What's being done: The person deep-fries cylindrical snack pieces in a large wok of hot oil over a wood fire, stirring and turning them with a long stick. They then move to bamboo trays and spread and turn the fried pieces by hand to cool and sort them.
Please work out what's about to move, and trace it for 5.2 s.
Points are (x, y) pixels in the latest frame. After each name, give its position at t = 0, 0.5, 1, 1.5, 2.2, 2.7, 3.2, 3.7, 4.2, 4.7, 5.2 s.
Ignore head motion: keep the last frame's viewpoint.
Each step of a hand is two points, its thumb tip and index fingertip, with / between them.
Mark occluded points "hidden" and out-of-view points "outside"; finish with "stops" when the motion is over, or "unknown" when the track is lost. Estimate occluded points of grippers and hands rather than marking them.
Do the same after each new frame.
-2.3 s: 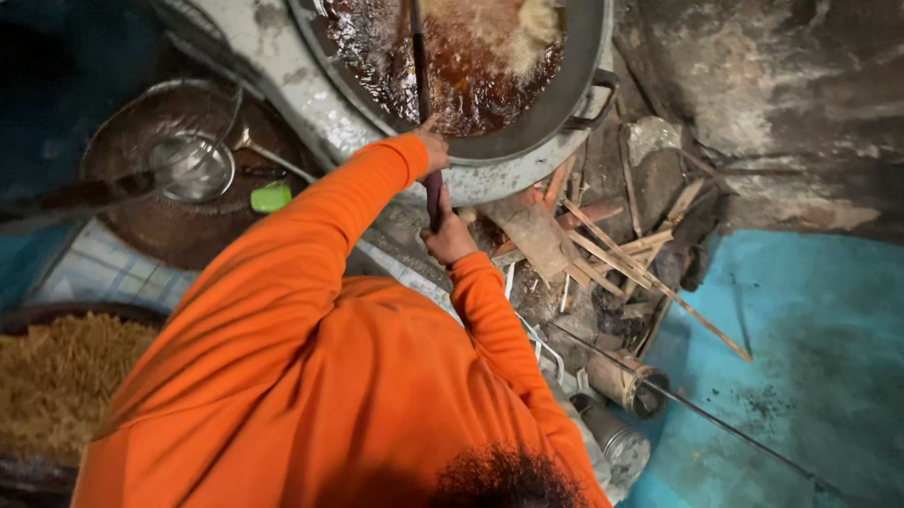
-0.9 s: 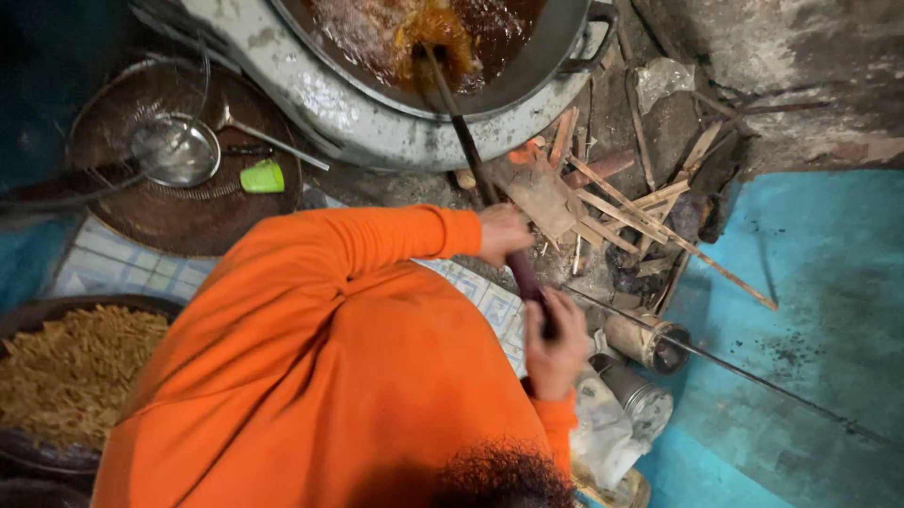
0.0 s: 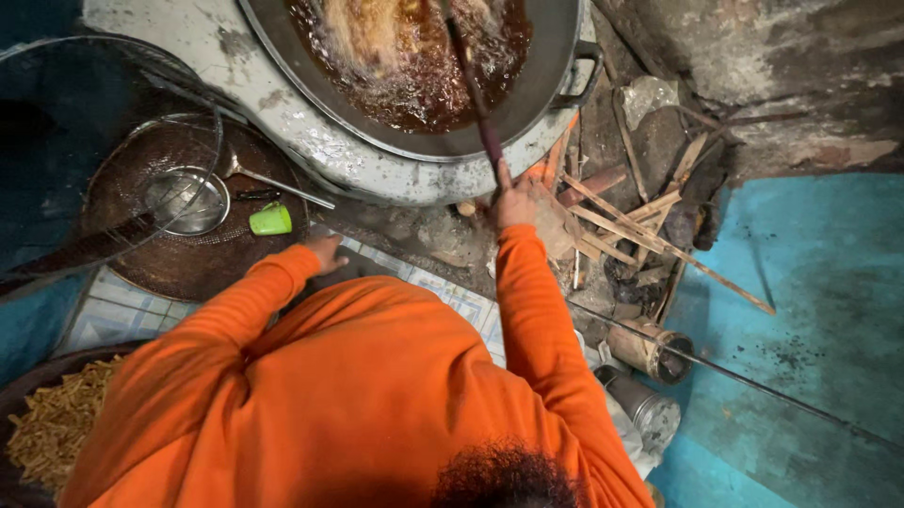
long-handled stirring spatula: (473, 92) (491, 114) (457, 163) (445, 204) (536, 291) (498, 236) (464, 137) (444, 81) (415, 128) (446, 208) (563, 294)
left hand: (358, 261)/(348, 237) (318, 271)/(305, 247) (355, 261)/(367, 228) (458, 270)/(470, 258) (603, 379)/(601, 373) (543, 314)/(544, 297) (489, 221)/(495, 213) (461, 146)/(471, 146) (439, 206)/(447, 196) (469, 275)/(471, 264) (610, 353)/(618, 341)
right hand: (479, 199)/(501, 150) (493, 222)/(509, 187) (467, 288)/(482, 246) (480, 335)/(487, 286) (645, 477)/(661, 439) (593, 369)/(596, 353) (488, 262)/(505, 227) (449, 200)/(469, 147) (445, 254)/(457, 198) (494, 340)/(498, 286) (731, 450)/(747, 427)

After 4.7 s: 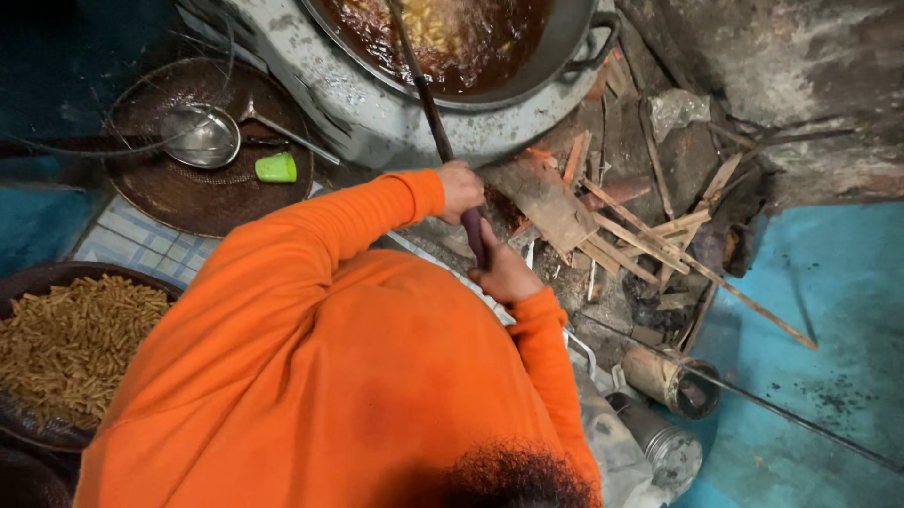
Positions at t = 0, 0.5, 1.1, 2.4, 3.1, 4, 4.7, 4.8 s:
long-handled stirring spatula: (439, 134) (542, 192) (460, 107) (399, 60) (467, 165) (450, 122) (454, 46) (459, 32)
left hand: (461, 217)/(464, 207) (597, 281)/(606, 266) (478, 204)/(492, 192) (417, 160)/(430, 142) (510, 270)/(511, 256) (477, 224)/(487, 209) (308, 175)/(299, 164) (288, 184)/(280, 171)
right hand: (476, 275)/(487, 223) (717, 330)/(739, 306) (486, 219)/(503, 201) (410, 183)/(430, 132) (511, 314)/(528, 255) (473, 245)/(489, 209) (455, 134)/(470, 96) (464, 120)/(477, 82)

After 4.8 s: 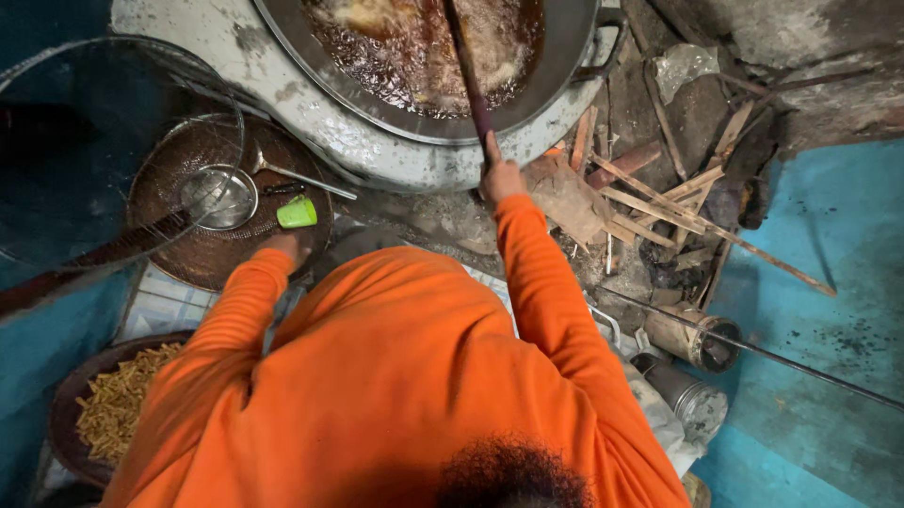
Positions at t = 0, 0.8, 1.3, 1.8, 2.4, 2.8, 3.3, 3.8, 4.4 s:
long-handled stirring spatula: (466, 71) (517, 133) (537, 189) (569, 247) (496, 180) (467, 127) (443, 57) (403, 101) (433, 185)
left hand: (317, 246)/(306, 232) (319, 325)/(300, 321) (369, 278)/(362, 258) (629, 297)/(638, 295) (552, 272)/(557, 259) (495, 204)/(499, 199) (465, 124)/(479, 120) (426, 164)/(439, 158) (459, 256)/(469, 241)
right hand: (481, 158)/(490, 119) (532, 214)/(531, 173) (562, 296)/(565, 249) (671, 426)/(685, 365) (596, 324)/(598, 301) (486, 258)/(503, 217) (445, 186)/(466, 132) (424, 228)/(440, 174) (480, 328)/(486, 270)

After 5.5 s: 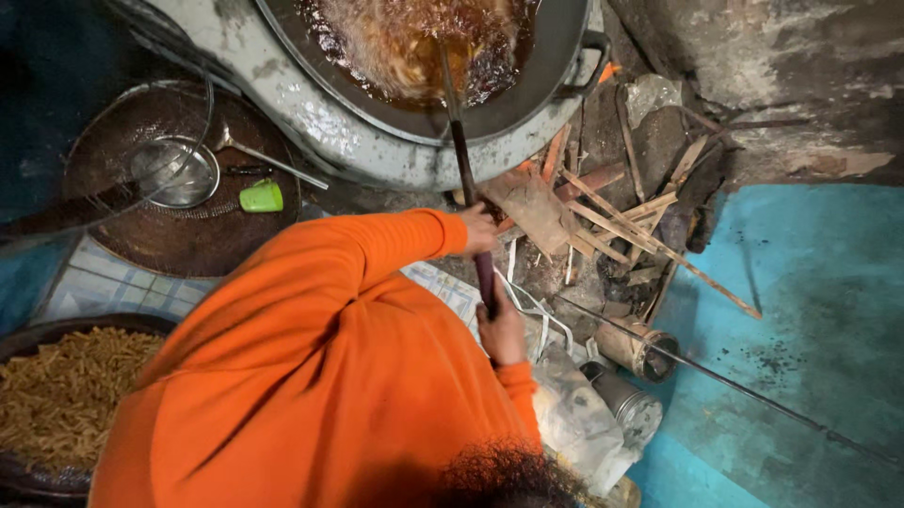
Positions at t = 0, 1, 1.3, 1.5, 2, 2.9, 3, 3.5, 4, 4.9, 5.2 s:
long-handled stirring spatula: (465, 169) (445, 114) (424, 132) (416, 137) (410, 179) (527, 278) (527, 277) (456, 178) (436, 109) (482, 127) (479, 152)
left hand: (478, 256)/(482, 250) (436, 177)/(453, 171) (416, 196)/(434, 182) (415, 206)/(432, 190) (424, 257)/(428, 249) (589, 386)/(606, 376) (582, 371)/(596, 360) (479, 250)/(480, 241) (458, 182)/(469, 181) (466, 186)/(510, 149) (461, 235)/(512, 198)
right hand: (479, 306)/(497, 273) (430, 225)/(452, 195) (422, 238)/(433, 213) (425, 248)/(430, 226) (455, 295)/(461, 318) (671, 464)/(686, 434) (711, 490)/(724, 466) (507, 291)/(517, 279) (452, 236)/(471, 199) (494, 215)/(503, 179) (485, 262)/(500, 225)

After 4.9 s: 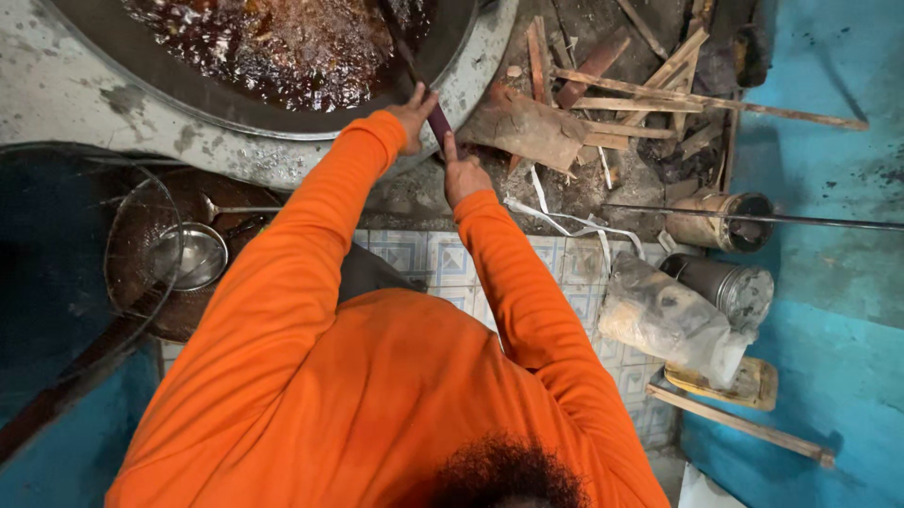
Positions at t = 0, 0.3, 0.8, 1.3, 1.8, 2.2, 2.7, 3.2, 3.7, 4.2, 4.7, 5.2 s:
long-handled stirring spatula: (415, 73) (424, 102) (451, 154) (482, 201) (409, 153) (392, 167) (392, 167) (392, 167) (392, 167) (392, 167) (392, 167) hidden
left hand: (416, 148)/(443, 86) (435, 199)/(468, 137) (502, 234)/(513, 223) (566, 269)/(576, 256) (384, 246)/(386, 212) (318, 353)/(314, 359) (344, 459)/(342, 460) outside (248, 470)/(246, 456) (377, 400)/(389, 386) (419, 446)/(424, 434) (489, 425)/(488, 409)
right hand: (457, 165)/(449, 123) (472, 215)/(470, 171) (527, 297)/(529, 250) (682, 361)/(694, 325) (483, 261)/(492, 246) (474, 287)/(481, 270) (503, 348)/(503, 334) (498, 366)/(499, 352) (482, 383)/(483, 366) (494, 486)/(501, 467) outside outside

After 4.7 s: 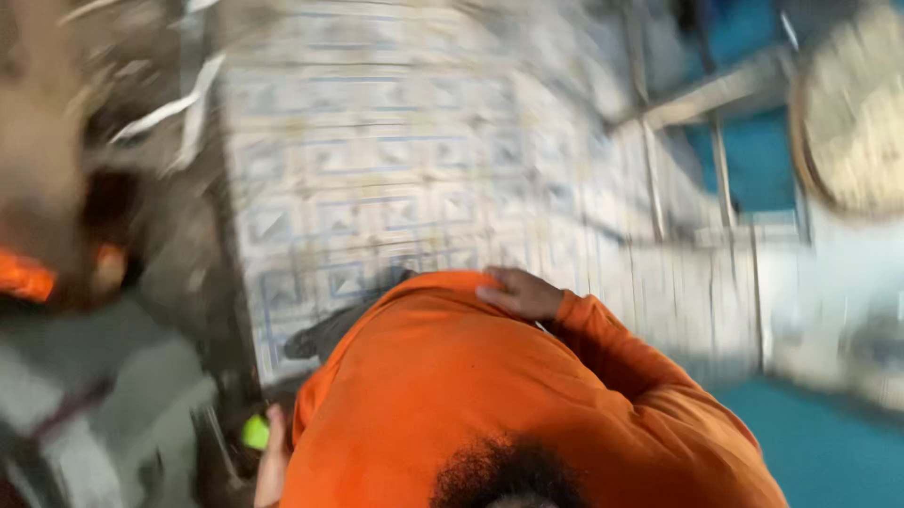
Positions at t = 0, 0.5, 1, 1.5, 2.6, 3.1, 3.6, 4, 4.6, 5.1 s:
left hand: (322, 385)/(322, 370) (360, 246)/(349, 243) (443, 103)/(424, 98) outside outside outside outside outside outside outside
right hand: (491, 279)/(476, 288) (588, 282)/(580, 291) (575, 254)/(562, 267) (677, 143)/(687, 152) outside outside outside outside outside outside

